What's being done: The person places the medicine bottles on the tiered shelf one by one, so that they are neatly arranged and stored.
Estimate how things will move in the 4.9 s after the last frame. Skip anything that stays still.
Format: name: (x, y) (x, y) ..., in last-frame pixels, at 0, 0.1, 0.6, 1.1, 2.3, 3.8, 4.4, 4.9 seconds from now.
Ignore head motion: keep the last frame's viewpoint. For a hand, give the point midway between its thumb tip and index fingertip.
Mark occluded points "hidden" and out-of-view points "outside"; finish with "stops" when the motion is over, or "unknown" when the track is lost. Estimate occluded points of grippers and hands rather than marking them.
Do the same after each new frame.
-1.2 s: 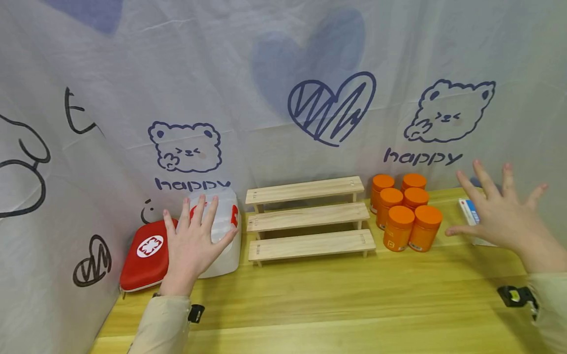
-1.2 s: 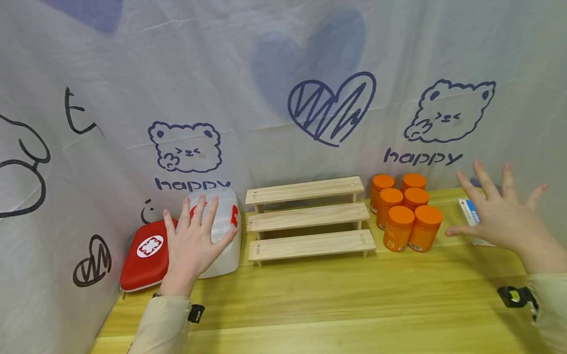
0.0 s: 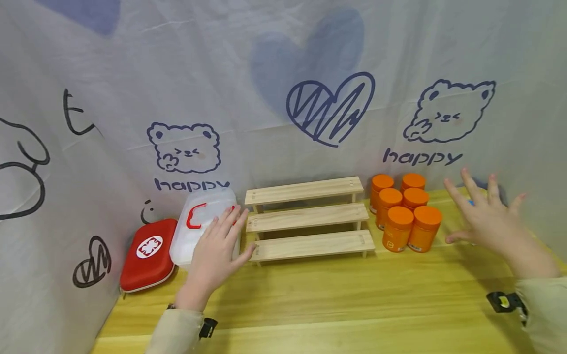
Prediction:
orange medicine bottle: (398, 228) (398, 228) (398, 228) (398, 228) (395, 229) (383, 218) (325, 201) (266, 187)
left hand: (251, 225) (257, 229) (264, 240) (256, 245) stops
right hand: (432, 209) (433, 208) (421, 205) (391, 209) (385, 215) (373, 201) (311, 187) (255, 170)

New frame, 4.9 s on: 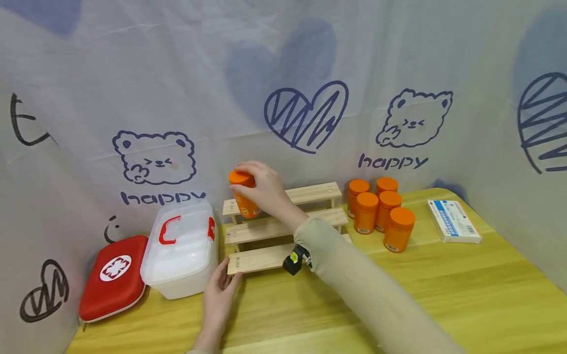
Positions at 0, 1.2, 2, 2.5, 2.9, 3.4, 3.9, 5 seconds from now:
orange medicine bottle: (245, 195) (233, 188) stops
orange medicine bottle: (399, 229) (399, 229) (399, 229) (399, 229) (399, 229) (403, 225) (402, 225) (358, 214)
right hand: (234, 178) (265, 206) (326, 206) (367, 196) (383, 208) (387, 215) (387, 216) (348, 200)

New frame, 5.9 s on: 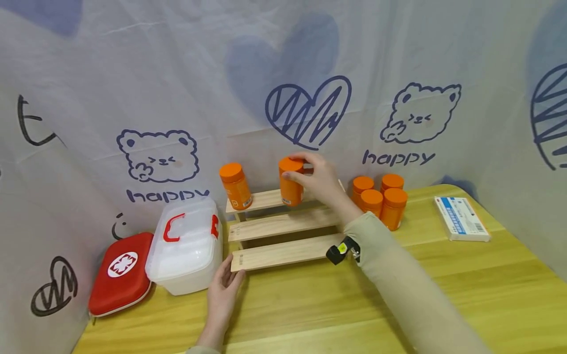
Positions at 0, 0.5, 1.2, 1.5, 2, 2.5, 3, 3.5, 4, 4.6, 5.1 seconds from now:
orange medicine bottle: (291, 182) (281, 180) stops
orange medicine bottle: (371, 206) (371, 206) (371, 206) (371, 206) (371, 206) (367, 208) (366, 209) (362, 213) (362, 213) (367, 203) (363, 185)
right hand: (284, 167) (271, 167) (311, 182) (328, 196) (353, 193) (359, 194) (359, 197) (355, 200) (354, 200) (358, 189) (354, 168)

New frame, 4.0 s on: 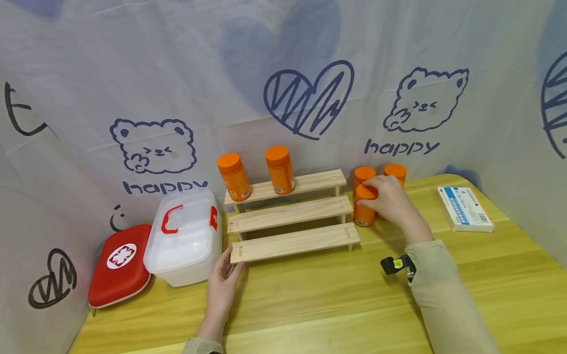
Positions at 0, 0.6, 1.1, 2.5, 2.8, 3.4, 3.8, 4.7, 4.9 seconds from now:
orange medicine bottle: (365, 206) (370, 195) (366, 176) (329, 161) stops
orange medicine bottle: (400, 196) (400, 196) (400, 196) (400, 196) (400, 196) (400, 196) (389, 199) (384, 202) (381, 203)
right hand: (355, 192) (360, 180) (356, 159) (343, 168) (352, 180) (369, 181) (376, 181) (372, 188) (369, 190)

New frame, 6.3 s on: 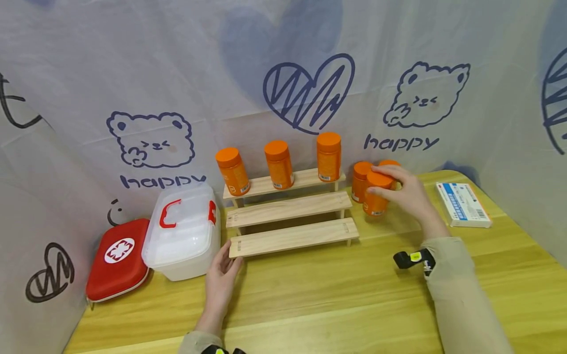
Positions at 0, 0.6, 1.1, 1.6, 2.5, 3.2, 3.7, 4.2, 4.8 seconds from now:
orange medicine bottle: (377, 193) (355, 195) (311, 208) (255, 204) (238, 202) stops
right hand: (363, 178) (342, 182) (299, 197) (246, 192) (235, 190) (266, 213) (304, 196) (358, 169) (357, 177)

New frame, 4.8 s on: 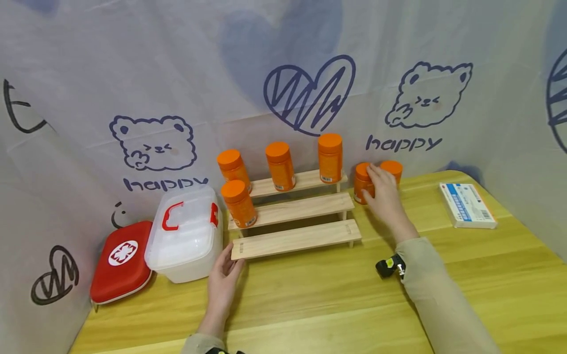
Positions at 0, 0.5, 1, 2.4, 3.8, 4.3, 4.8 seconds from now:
orange medicine bottle: (363, 183) (363, 185) (363, 186) (330, 192) (289, 194) stops
right hand: (359, 178) (358, 181) (359, 181) (323, 182) (316, 182) (366, 164) (382, 171)

